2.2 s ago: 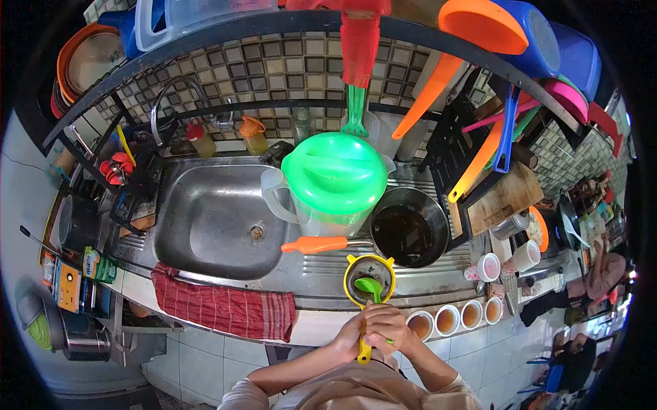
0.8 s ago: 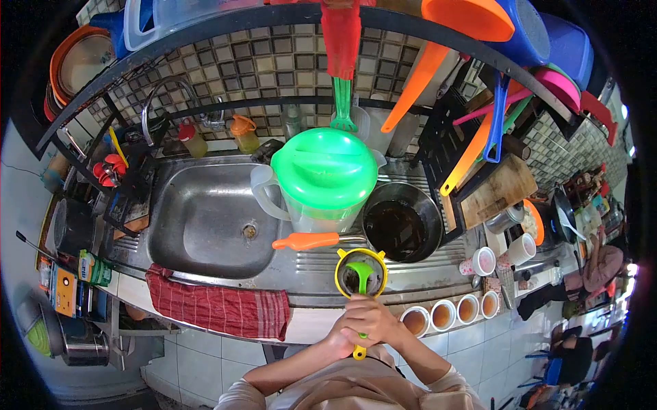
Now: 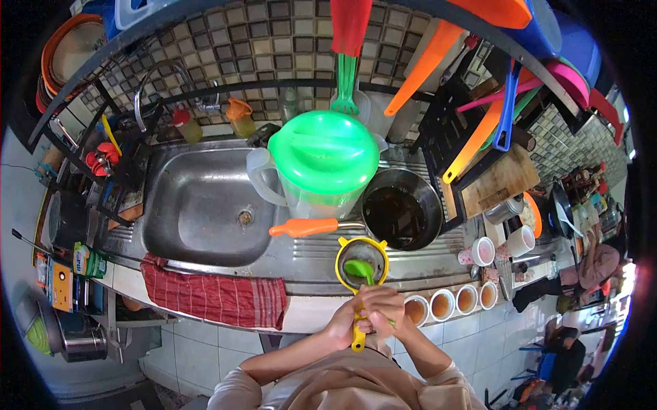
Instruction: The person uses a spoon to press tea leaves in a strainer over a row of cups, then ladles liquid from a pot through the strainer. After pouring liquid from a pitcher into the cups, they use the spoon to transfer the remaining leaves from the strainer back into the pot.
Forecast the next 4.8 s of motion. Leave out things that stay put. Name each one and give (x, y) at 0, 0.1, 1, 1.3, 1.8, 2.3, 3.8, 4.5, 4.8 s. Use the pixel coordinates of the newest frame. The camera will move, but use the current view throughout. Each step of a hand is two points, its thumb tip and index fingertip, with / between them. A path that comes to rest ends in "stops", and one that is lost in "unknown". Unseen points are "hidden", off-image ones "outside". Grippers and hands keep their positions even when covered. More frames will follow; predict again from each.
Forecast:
green plastic spoon: (366, 274) (365, 272) (369, 273) (369, 255) (365, 263) (364, 264) (366, 262) (365, 262) (366, 270)
right hand: (370, 313)/(367, 314) (370, 310)/(367, 313) (408, 304)/(399, 307) (399, 301)/(395, 301) (395, 315)/(391, 312) (394, 286)/(391, 292) (393, 269)/(386, 286) (398, 289)/(393, 295) (396, 290)/(394, 298)

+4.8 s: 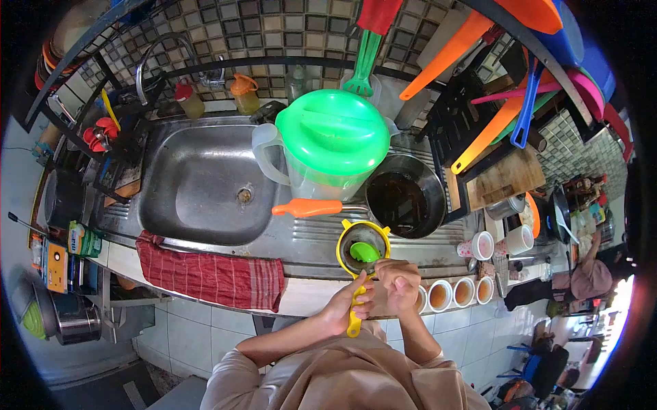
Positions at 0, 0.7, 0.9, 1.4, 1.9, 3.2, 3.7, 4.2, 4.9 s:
green plastic spoon: (371, 255) (358, 248) (358, 248) (365, 246) (358, 247) (370, 245) (367, 248) (365, 248) (369, 243)
right hand: (401, 278)/(397, 286) (367, 263)/(374, 271) (373, 252)/(377, 268) (395, 236)/(394, 258) (372, 254)/(379, 266) (407, 245)/(398, 266) (384, 289)/(376, 289) (384, 286)/(376, 288) (382, 282)/(375, 285)

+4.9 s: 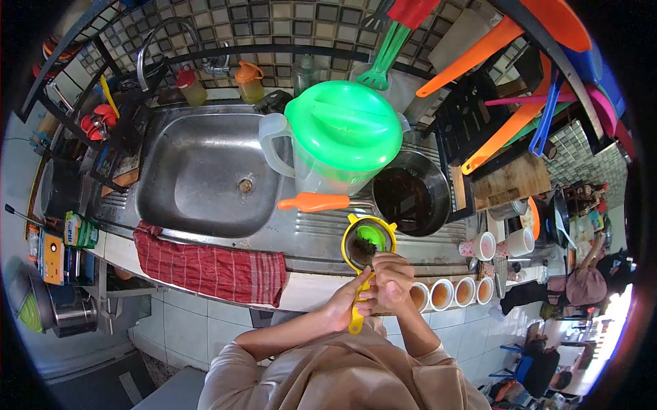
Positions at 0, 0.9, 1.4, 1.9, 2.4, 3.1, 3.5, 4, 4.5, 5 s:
green plastic spoon: (378, 241) (375, 240) (373, 242) (373, 240) (379, 244) (384, 244) (370, 253) (382, 244) (376, 254) (381, 243)
right hand: (390, 282)/(381, 284) (395, 275)/(388, 278) (374, 279)/(377, 279) (384, 274)/(385, 274) (407, 288)/(403, 286) (398, 299)/(381, 292) (386, 309)/(383, 304) (386, 308)/(372, 299) (383, 319)/(367, 308) (388, 297)/(378, 291)

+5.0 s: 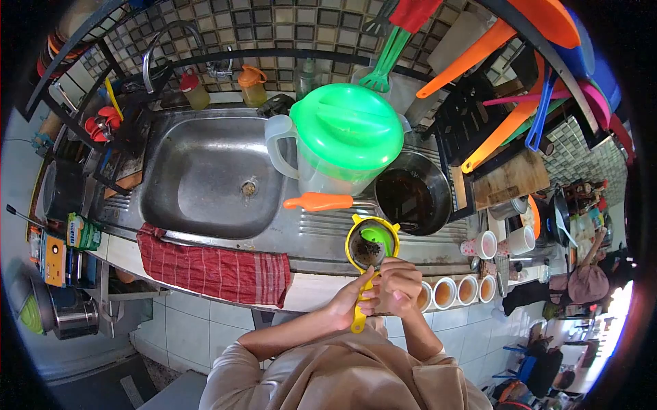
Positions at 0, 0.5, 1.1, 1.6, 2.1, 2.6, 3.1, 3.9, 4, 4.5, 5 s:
green plastic spoon: (385, 241) (379, 254) (385, 248) (386, 241) (382, 252) (385, 238) (382, 252) (380, 244) (382, 244) (367, 242) (374, 240)
right hand: (393, 294)/(382, 288) (390, 309)/(374, 303) (390, 306)/(379, 298) (399, 291)/(391, 288) (402, 303)/(387, 299) (396, 286)/(392, 284) (406, 300)/(387, 298) (410, 283)/(406, 284) (423, 280)/(410, 282) (396, 245)/(402, 255) (411, 234)/(406, 255)

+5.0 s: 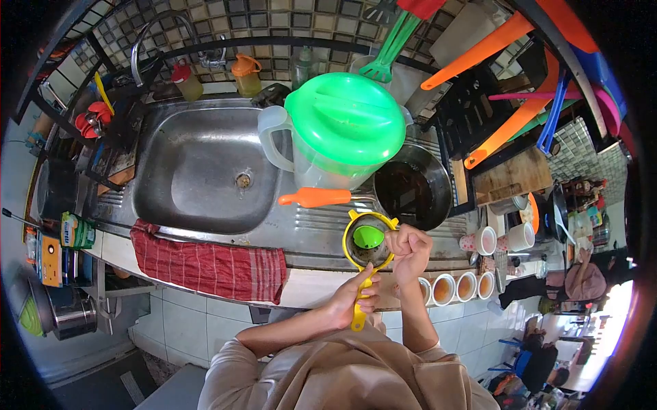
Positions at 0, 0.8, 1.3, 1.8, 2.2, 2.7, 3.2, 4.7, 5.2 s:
right hand: (412, 233)/(407, 253) (396, 236)/(399, 253) (412, 240)/(403, 256) (391, 280)/(387, 280) (384, 294)/(380, 289) (368, 300)/(373, 293) (374, 303)/(371, 297) (407, 285)/(397, 288) (414, 287)/(404, 291)

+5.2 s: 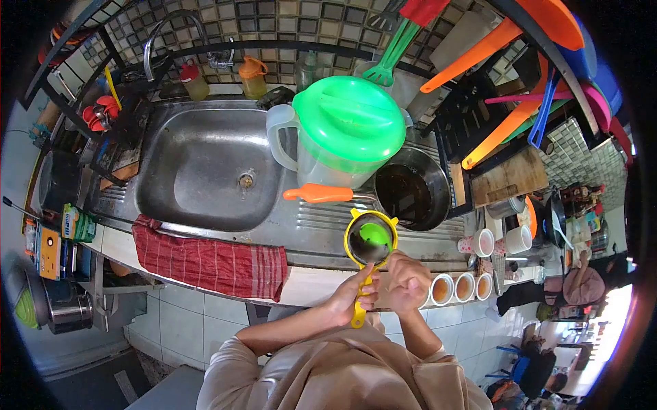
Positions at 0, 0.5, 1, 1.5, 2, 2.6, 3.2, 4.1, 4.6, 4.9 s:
right hand: (414, 279)/(404, 285) (416, 272)/(407, 278) (402, 297)/(396, 293) (410, 281)/(405, 285) (422, 231)/(415, 252) (405, 226)/(403, 245) (395, 228)/(390, 244) (395, 216)/(393, 241) (394, 220)/(386, 242) (404, 225)/(397, 247)

